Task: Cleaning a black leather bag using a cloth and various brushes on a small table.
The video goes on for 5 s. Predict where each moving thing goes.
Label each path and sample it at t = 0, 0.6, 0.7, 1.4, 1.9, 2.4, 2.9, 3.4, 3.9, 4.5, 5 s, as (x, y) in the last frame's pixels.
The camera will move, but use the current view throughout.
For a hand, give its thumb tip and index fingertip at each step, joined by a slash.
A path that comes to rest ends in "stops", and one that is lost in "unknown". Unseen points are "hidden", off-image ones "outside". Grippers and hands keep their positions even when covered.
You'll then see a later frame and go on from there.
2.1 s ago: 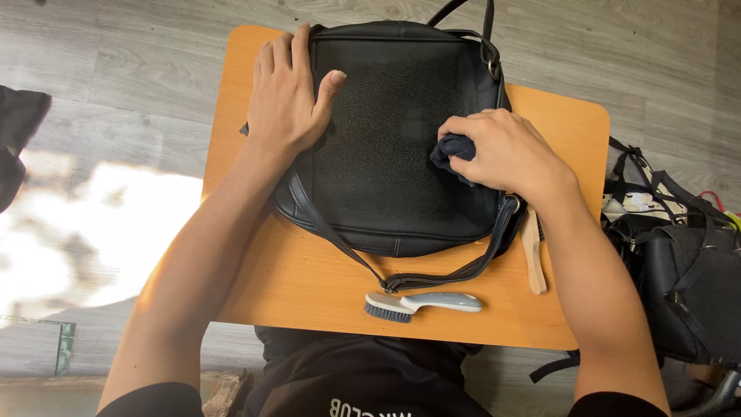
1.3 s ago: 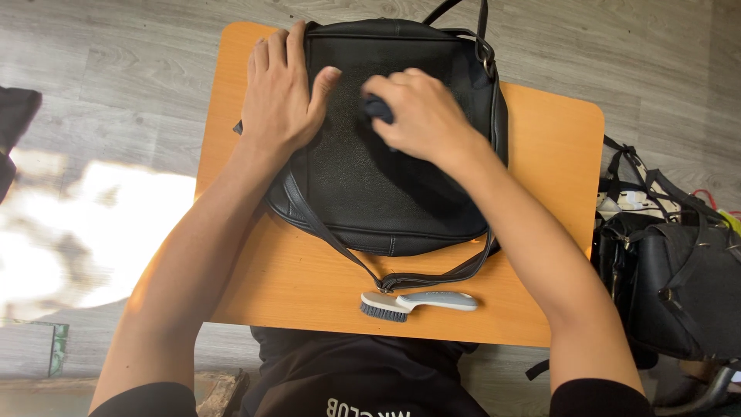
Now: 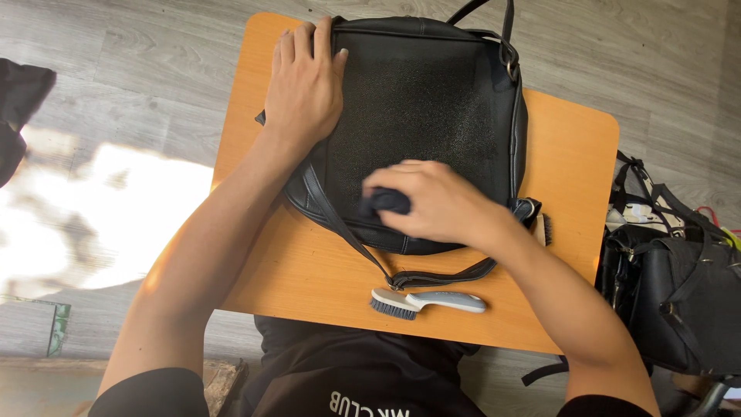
dark navy cloth: (387, 203) (614, 137) (597, 144) (594, 139) (594, 140) (597, 140) (594, 142) (587, 143) (597, 147) stops
left hand: (344, 54)/(327, 20) (351, 53)/(330, 15) (360, 53)/(336, 6) (470, 149)/(484, 86) (468, 151)/(482, 87) (478, 163)/(495, 97) (432, 75)/(430, 18) (342, 60)/(319, 47) (350, 64)/(352, 33) (319, 40)/(329, 30) (308, 48)/(317, 50)
right hand: (386, 211)/(366, 196) (610, 137)/(630, 124) (596, 146)/(615, 134) (578, 146)/(612, 129) (581, 147)/(618, 130) (587, 146)/(620, 130) (587, 148)/(620, 133) (584, 150)/(609, 145) (611, 151)/(647, 144) (647, 164)/(638, 157) (612, 156)/(631, 149)

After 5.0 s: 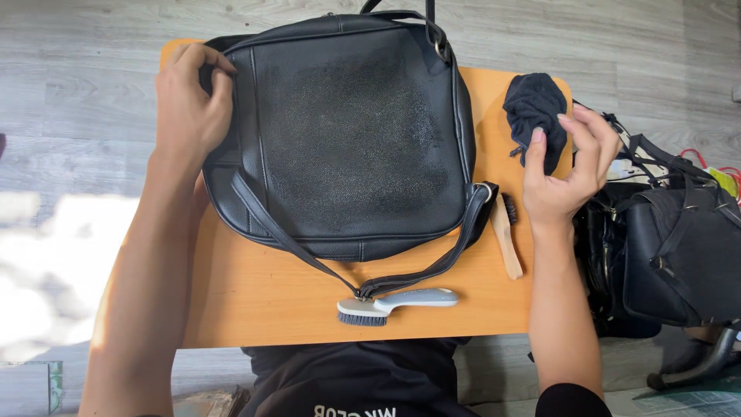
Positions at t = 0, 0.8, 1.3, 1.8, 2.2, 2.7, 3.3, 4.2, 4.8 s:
black leather backpack: (338, 137) (344, 144) (358, 157) stops
grey and white plastic brush: (395, 305) (395, 305) (395, 305) (395, 305) (395, 305) (395, 305) (399, 325) stops
left hand: (218, 74)/(229, 73) (221, 67)/(215, 61) (233, 74)/(225, 84) stops
right hand: (545, 130)/(561, 120) (542, 133)/(556, 121) (542, 132)/(555, 118) (542, 130)/(553, 120) (566, 128)/(579, 120) (437, 331)/(432, 297) (429, 327)/(418, 317) (424, 324)/(415, 309) (492, 264)/(514, 238)

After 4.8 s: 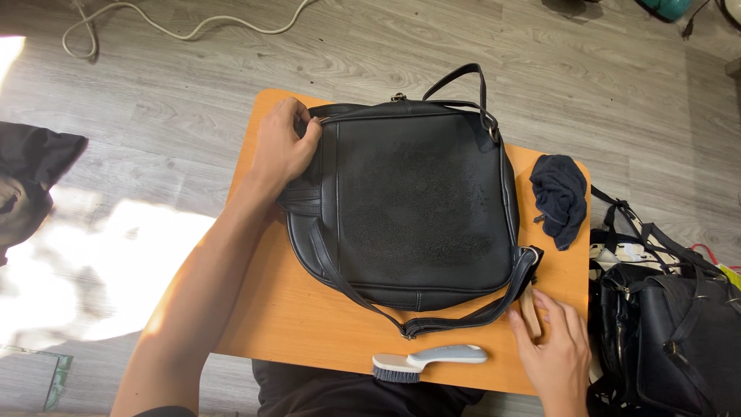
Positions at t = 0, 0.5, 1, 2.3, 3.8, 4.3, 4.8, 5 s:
wooden brush: (529, 303) (538, 292) (460, 242) (346, 160) (346, 149) (349, 133) (350, 157) (344, 178)
right hand: (514, 315)/(536, 293) (537, 308)/(545, 298) (456, 262)/(460, 241) (352, 173)/(333, 153) (353, 160)/(336, 142) (358, 146)/(340, 125) (359, 169)/(342, 153) (352, 192)/(333, 172)

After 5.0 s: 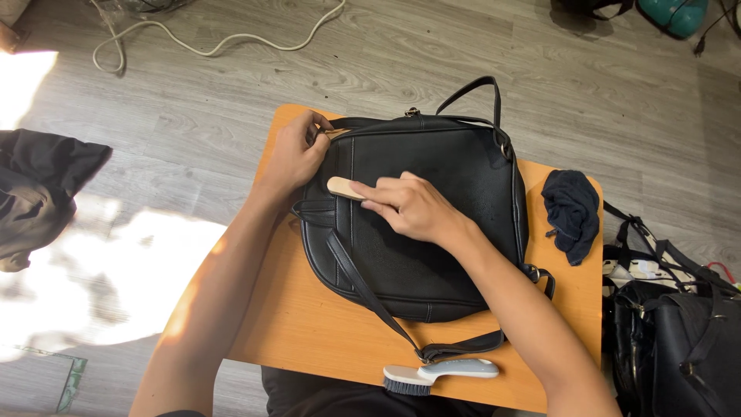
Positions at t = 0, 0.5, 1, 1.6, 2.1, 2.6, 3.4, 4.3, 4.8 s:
wooden brush: (359, 191) (364, 198) (365, 224) (369, 230) (378, 260) (367, 248) (362, 249) (373, 249) (371, 246)
right hand: (366, 205)/(348, 186) (372, 210)/(354, 187) (371, 236)/(350, 217) (378, 241)/(358, 222) (383, 270)/(358, 255) (375, 258)/(352, 240) (371, 257)/(359, 243) (376, 260)/(367, 247) (379, 255)/(371, 243)

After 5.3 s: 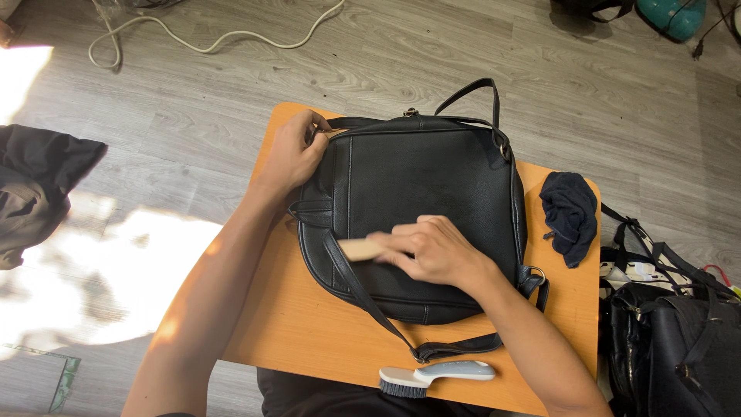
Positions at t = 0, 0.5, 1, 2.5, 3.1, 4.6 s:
wooden brush: (369, 248) (370, 256) (372, 260) (369, 274) (370, 267) (371, 248)
right hand: (377, 257)/(374, 249) (379, 265)/(381, 257) (379, 268)/(379, 261) (377, 280)/(371, 272) (380, 275)/(365, 259) (379, 259)/(379, 244)

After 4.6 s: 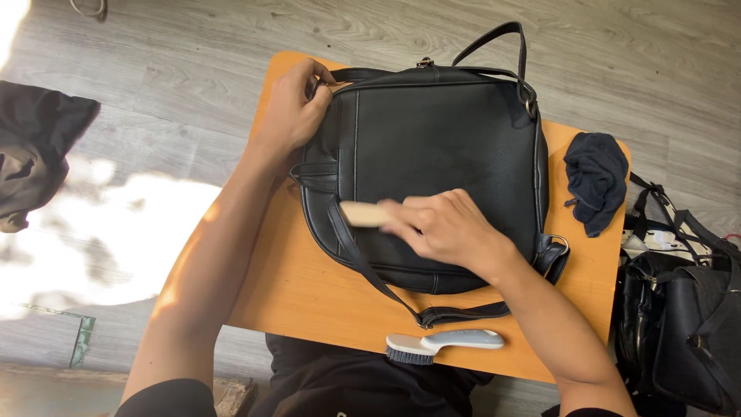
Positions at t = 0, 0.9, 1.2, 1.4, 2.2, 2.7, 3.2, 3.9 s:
wooden brush: (379, 215) (374, 184) (372, 138) (369, 154) (365, 148) (366, 178) (597, 222) (570, 249)
left hand: (322, 91)/(331, 86) (321, 92)/(329, 88) (320, 91)/(329, 86) (320, 90)/(328, 87) (319, 90)/(327, 86) (320, 90)/(330, 85) (388, 148)/(388, 156) (410, 238)/(391, 213)
right hand: (386, 228)/(387, 211) (387, 188)/(384, 181) (382, 157)/(378, 140) (378, 166)/(370, 151) (371, 164)/(369, 143) (375, 192)/(377, 182) (591, 239)/(611, 219) (558, 300)/(565, 292)

